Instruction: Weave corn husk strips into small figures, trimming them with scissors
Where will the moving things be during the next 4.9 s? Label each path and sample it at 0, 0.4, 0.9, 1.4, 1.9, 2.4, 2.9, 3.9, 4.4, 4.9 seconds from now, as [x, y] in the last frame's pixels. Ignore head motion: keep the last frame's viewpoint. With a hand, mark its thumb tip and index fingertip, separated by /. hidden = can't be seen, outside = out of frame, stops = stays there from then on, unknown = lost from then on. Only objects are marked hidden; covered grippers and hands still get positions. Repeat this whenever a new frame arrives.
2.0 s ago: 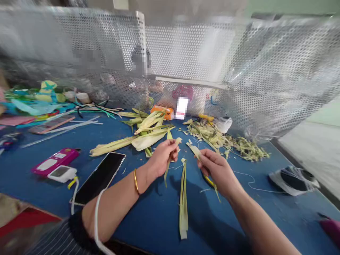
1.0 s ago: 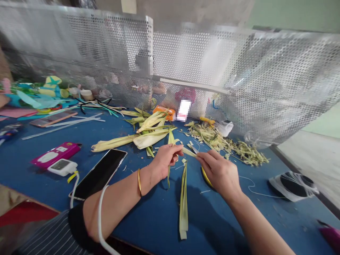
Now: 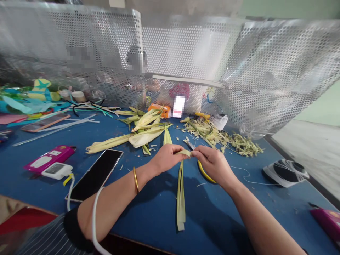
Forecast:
bunch of pale green corn husk strips: [185, 152] [183, 150] [183, 144] [172, 152] [177, 148] [190, 151] [184, 155] [194, 178] [177, 149] [177, 151]
left hand: [190, 155]/[186, 162] [187, 151]/[185, 158] [182, 144]/[182, 151] [169, 130]/[180, 137] [164, 131]/[173, 140] [187, 151]/[188, 149] [187, 154]/[188, 160] [202, 166]/[201, 176] [179, 143]/[182, 145] [179, 144]/[182, 147]
right hand: [192, 151]/[193, 159] [193, 151]/[191, 153] [207, 141]/[206, 138] [216, 136]/[211, 140] [194, 154]/[191, 159] [198, 153]/[197, 156] [211, 139]/[208, 142] [203, 143]/[198, 145] [190, 148]/[185, 157] [178, 158]/[181, 169]

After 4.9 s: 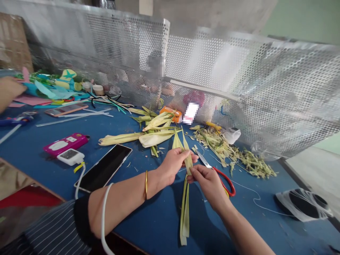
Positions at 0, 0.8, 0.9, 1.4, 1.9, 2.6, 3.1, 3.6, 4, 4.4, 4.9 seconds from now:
bunch of pale green corn husk strips: [188, 157] [193, 166] [200, 164] [182, 158] [180, 163] [190, 175] [189, 169] [185, 156] [183, 156] [180, 155] [180, 155]
long pale green corn husk strips: [185, 209] [185, 209] [185, 209] [185, 209] [203, 185] hidden hidden hidden hidden hidden hidden
left hand: [190, 151]/[193, 154] [205, 165]/[201, 174] [208, 170]/[202, 178] [187, 151]/[190, 157] [185, 153]/[189, 157] [195, 169]/[197, 172] [197, 158]/[198, 165] [193, 144]/[193, 151] [187, 143]/[190, 147] [184, 142]/[184, 146] [184, 143]/[184, 147]
right hand: [189, 166]/[189, 177] [200, 160]/[196, 159] [200, 161]/[197, 164] [195, 164]/[199, 171] [200, 166]/[202, 171] [197, 165]/[200, 171] [204, 158]/[203, 164] [184, 174]/[189, 182] [186, 175]/[190, 181] [183, 179]/[189, 176] [187, 176]/[186, 183]

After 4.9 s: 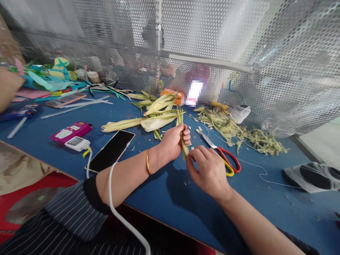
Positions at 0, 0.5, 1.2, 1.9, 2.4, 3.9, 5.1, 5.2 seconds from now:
bunch of pale green corn husk strips: [182, 136] [181, 136] [185, 138] [184, 141] [206, 140] [185, 157] [190, 165] [189, 165]
thin white thread: [263, 173] [263, 173] [263, 173] [263, 173] [263, 173] [263, 173] [248, 154] [252, 152]
right hand: [190, 156]/[189, 162] [185, 158]/[193, 155] [192, 145]/[183, 155] [183, 156]/[183, 164] [208, 137]/[208, 140] [208, 142]/[207, 144] [243, 155]/[244, 158] [247, 152]/[248, 155]

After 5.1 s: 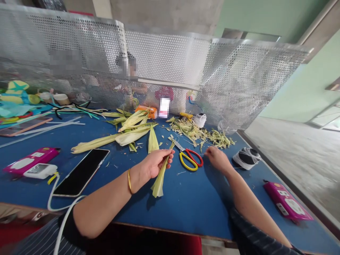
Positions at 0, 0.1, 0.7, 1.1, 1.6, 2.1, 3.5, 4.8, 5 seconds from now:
bunch of pale green corn husk strips: [163, 170] [162, 170] [166, 176] [159, 165] [157, 164] [157, 162] [157, 169] [162, 168] [161, 169]
scissors with red and yellow handles: [184, 152] [184, 152] [184, 152] [184, 152] [187, 157] [205, 188] [196, 173] stops
thin white thread: [208, 152] [210, 150] [207, 164] [196, 156] [194, 155] [192, 155] [175, 150] [175, 153] [176, 155]
left hand: [172, 151]/[173, 153] [171, 150]/[173, 153] [181, 158]/[181, 163] [169, 147]/[170, 151] [166, 145]/[167, 148] [165, 145]/[166, 147] [173, 152]/[172, 157] [178, 152]/[177, 158] [176, 152]/[176, 157]
right hand: [206, 153]/[207, 155] [208, 150]/[209, 153] [184, 155]/[185, 158] [194, 163]/[193, 166] [197, 169]/[193, 158] [209, 191]/[205, 194] [180, 155]/[177, 154] [174, 154]/[174, 164] [176, 155]/[178, 162]

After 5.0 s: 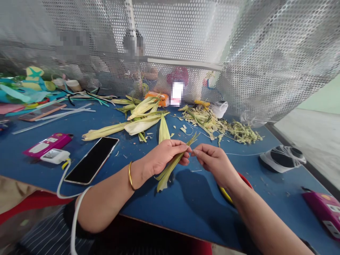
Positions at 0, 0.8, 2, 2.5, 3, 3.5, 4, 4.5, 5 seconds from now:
bunch of pale green corn husk strips: [173, 164] [172, 160] [174, 160] [179, 144] [158, 153] [189, 149] [162, 152] [172, 149] [158, 156]
thin white thread: [192, 151] [199, 147] [194, 157] [189, 148] [190, 156] [194, 151] [194, 159] [188, 150] [187, 154]
left hand: [191, 146]/[190, 152] [183, 140]/[185, 143] [187, 161]/[190, 168] [185, 143]/[186, 150] [187, 156]/[186, 160] [191, 147]/[193, 153] [191, 164]/[191, 168] [185, 144]/[187, 148] [185, 150]/[187, 155]
right hand: [191, 149]/[193, 158] [206, 141]/[202, 145] [199, 151]/[196, 156] [194, 154]/[192, 158] [194, 156]/[193, 163] [200, 146]/[200, 150] [199, 151]/[195, 157] [193, 155]/[189, 160] [191, 155]/[188, 163]

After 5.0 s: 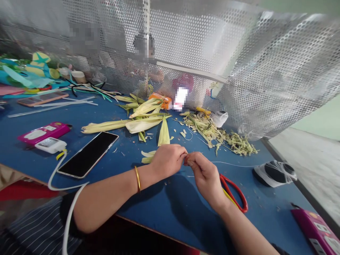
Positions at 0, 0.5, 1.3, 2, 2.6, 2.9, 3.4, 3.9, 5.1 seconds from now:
bunch of pale green corn husk strips: [157, 157] [158, 155] [180, 154] [153, 160] [164, 188] [166, 188] [164, 181] [166, 178] [158, 186]
thin white thread: [186, 158] [192, 160] [186, 155] [184, 157] [180, 161] [179, 161] [184, 161] [183, 163] [180, 166]
left hand: [184, 154]/[185, 159] [185, 159]/[184, 162] [183, 151]/[186, 157] [182, 161]/[178, 164] [170, 162]/[173, 165] [179, 160]/[176, 164] [181, 170]/[177, 162] [176, 168]/[180, 162] [181, 162]/[179, 165]
right hand: [190, 159]/[187, 167] [196, 153]/[194, 160] [192, 158]/[188, 164] [187, 160]/[186, 166] [185, 162]/[185, 169] [185, 163]/[185, 169] [186, 160]/[186, 166] [186, 162]/[185, 165] [183, 166]/[184, 173]

